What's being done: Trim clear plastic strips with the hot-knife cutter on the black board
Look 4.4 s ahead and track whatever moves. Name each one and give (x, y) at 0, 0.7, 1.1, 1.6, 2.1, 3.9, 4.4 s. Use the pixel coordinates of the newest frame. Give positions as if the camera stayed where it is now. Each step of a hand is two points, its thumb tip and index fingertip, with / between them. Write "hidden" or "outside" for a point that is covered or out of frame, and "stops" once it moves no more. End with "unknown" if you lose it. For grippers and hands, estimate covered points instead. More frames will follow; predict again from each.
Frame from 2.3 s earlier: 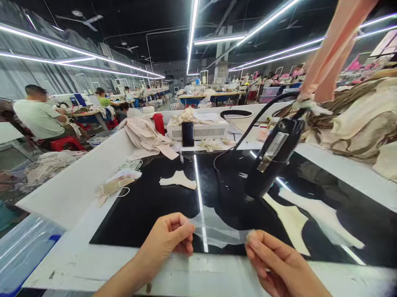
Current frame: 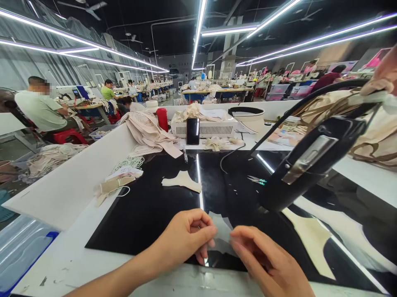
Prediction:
black hot-knife cutter: (305, 163) (305, 163) (305, 163) (305, 163) (305, 163) (293, 167) (273, 166)
clear shaped plastic strip: (220, 224) (216, 227) (215, 227) (214, 227) (215, 226) (233, 242) (233, 243)
left hand: (222, 229)/(213, 234) (207, 225)/(205, 229) (205, 225)/(203, 230) (205, 224)/(202, 229) (205, 225)/(202, 229) (237, 259)/(224, 246) (235, 256)/(225, 244)
right hand: (233, 239)/(231, 240) (231, 233)/(221, 229) (228, 232)/(221, 232) (228, 231)/(221, 232) (228, 229)/(221, 231) (269, 176)/(280, 152) (244, 185)/(251, 167)

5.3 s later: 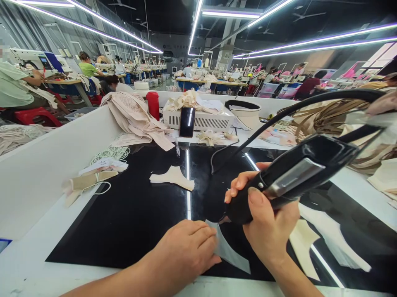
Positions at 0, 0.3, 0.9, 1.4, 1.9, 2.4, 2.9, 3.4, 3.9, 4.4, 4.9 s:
black hot-knife cutter: (292, 173) (288, 172) (277, 173) (297, 170) outside (386, 221) (392, 234) (343, 199) (264, 182) (258, 183) (256, 186)
clear shaped plastic strip: (223, 245) (222, 245) (222, 244) (224, 245) (221, 242) (222, 242) (220, 242) (216, 243) (201, 241) (201, 242) (199, 247)
left hand: (225, 257)/(219, 243) (224, 256)/(218, 242) (224, 256)/(217, 242) (231, 274)/(220, 246) (228, 273)/(220, 247) (227, 273)/(220, 248) (224, 270)/(219, 247) (203, 232)/(213, 224) (181, 244)/(183, 233) (186, 245)/(185, 243) (182, 253)/(186, 246)
right hand: (248, 185)/(258, 169) (250, 187)/(257, 167) (242, 183)/(249, 164) (258, 185)/(264, 166) (339, 242)/(330, 202) (319, 234)/(317, 203) (327, 248)/(319, 210) (294, 235)/(289, 195) (222, 204)/(231, 178) (210, 209)/(222, 181) (209, 212)/(222, 185)

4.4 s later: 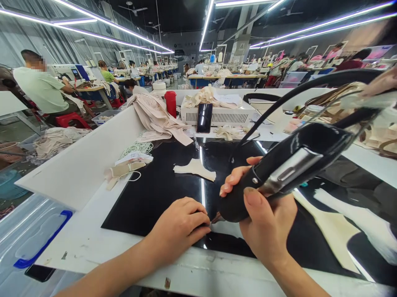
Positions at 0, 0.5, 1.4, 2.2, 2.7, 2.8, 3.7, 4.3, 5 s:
black hot-knife cutter: (287, 169) (285, 172) (286, 173) (300, 180) (358, 190) (357, 189) (315, 167) (312, 181) (311, 188)
clear shaped plastic strip: (225, 228) (224, 230) (222, 232) (226, 235) (235, 227) (235, 226) (239, 227) (236, 230) (234, 231)
left hand: (210, 228)/(209, 227) (208, 234)/(210, 229) (205, 237)/(209, 231) (205, 237)/(212, 233) (217, 228)/(233, 216) (220, 232)/(237, 216) (228, 249)/(239, 217) (232, 259)/(243, 218) (231, 255)/(240, 221)
right hand: (242, 185)/(250, 165) (241, 188)/(250, 169) (243, 188)/(249, 170) (253, 194)/(258, 172) (297, 201)/(297, 180) (296, 198)/(296, 179) (271, 176)/(279, 159) (274, 191)/(278, 168) (271, 199)/(271, 175)

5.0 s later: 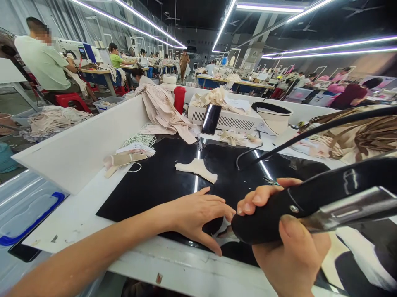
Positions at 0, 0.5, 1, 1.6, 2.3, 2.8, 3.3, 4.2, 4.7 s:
black hot-knife cutter: (326, 204) (372, 195) (331, 175) (312, 174) (345, 195) (327, 184) (347, 199) (375, 187) (348, 190)
clear shaped plastic strip: (228, 233) (222, 220) (216, 214) (215, 217) (216, 217) (216, 217) (216, 217) (233, 215) (231, 216)
left hand: (222, 256)/(235, 225) (205, 210)/(202, 211) (223, 235)/(227, 208) (222, 251)/(226, 211) (222, 250)/(231, 211) (222, 247)/(229, 212) (220, 247)/(230, 212) (224, 251)/(230, 232) (223, 248)/(231, 230)
right hand: (283, 209)/(281, 185) (317, 194)/(322, 176) (281, 177)/(290, 165) (268, 177)/(278, 165) (294, 200)/(290, 181) (276, 188)/(284, 172) (294, 207)/(290, 184) (316, 187)/(334, 176) (292, 191)/(299, 176)

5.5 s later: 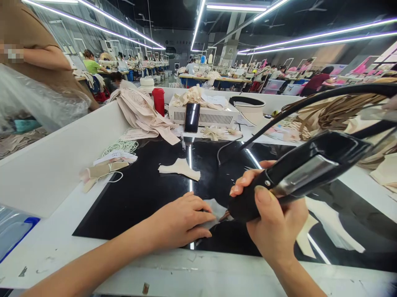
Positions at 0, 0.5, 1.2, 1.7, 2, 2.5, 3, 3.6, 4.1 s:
black hot-knife cutter: (299, 172) (314, 184) (303, 190) (306, 201) (348, 178) (330, 174) (321, 175) (340, 176) (320, 179)
clear shaped plastic strip: (214, 212) (216, 218) (217, 217) (217, 218) (221, 218) (219, 218) (222, 217) (222, 217) (218, 217)
left hand: (212, 237)/(217, 225) (208, 249)/(220, 228) (209, 252)/(221, 226) (209, 251)/(220, 227) (216, 249)/(223, 227) (216, 250)/(225, 229) (216, 249)/(225, 229) (214, 248)/(224, 230) (213, 246)/(225, 230)
right hand: (252, 181)/(263, 167) (263, 193)/(266, 174) (259, 197)/(264, 179) (261, 211)/(260, 184) (291, 179)/(299, 163) (278, 181)/(285, 165) (271, 181)/(280, 165) (282, 182)/(288, 166) (262, 183)/(272, 172)

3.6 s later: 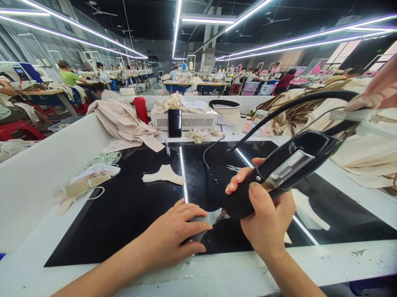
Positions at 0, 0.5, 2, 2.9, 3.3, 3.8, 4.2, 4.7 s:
black hot-knife cutter: (282, 169) (271, 173) (288, 172) (278, 141) stops
clear shaped plastic strip: (210, 219) (206, 220) (213, 219) (196, 230) (178, 202) (165, 173) (169, 174) (168, 174)
left hand: (204, 252)/(212, 232) (202, 250)/(213, 232) (209, 236)/(218, 227) (192, 212)/(193, 217) (177, 196)/(177, 189) (162, 169)/(164, 162) (163, 175)/(168, 167) (167, 177)/(170, 172)
right hand: (247, 179)/(253, 163) (233, 182)/(242, 170) (247, 175)/(258, 170) (209, 208)/(200, 201) (189, 189)/(188, 197) (172, 167)/(173, 175) (175, 175)/(174, 179) (241, 214)/(238, 220)

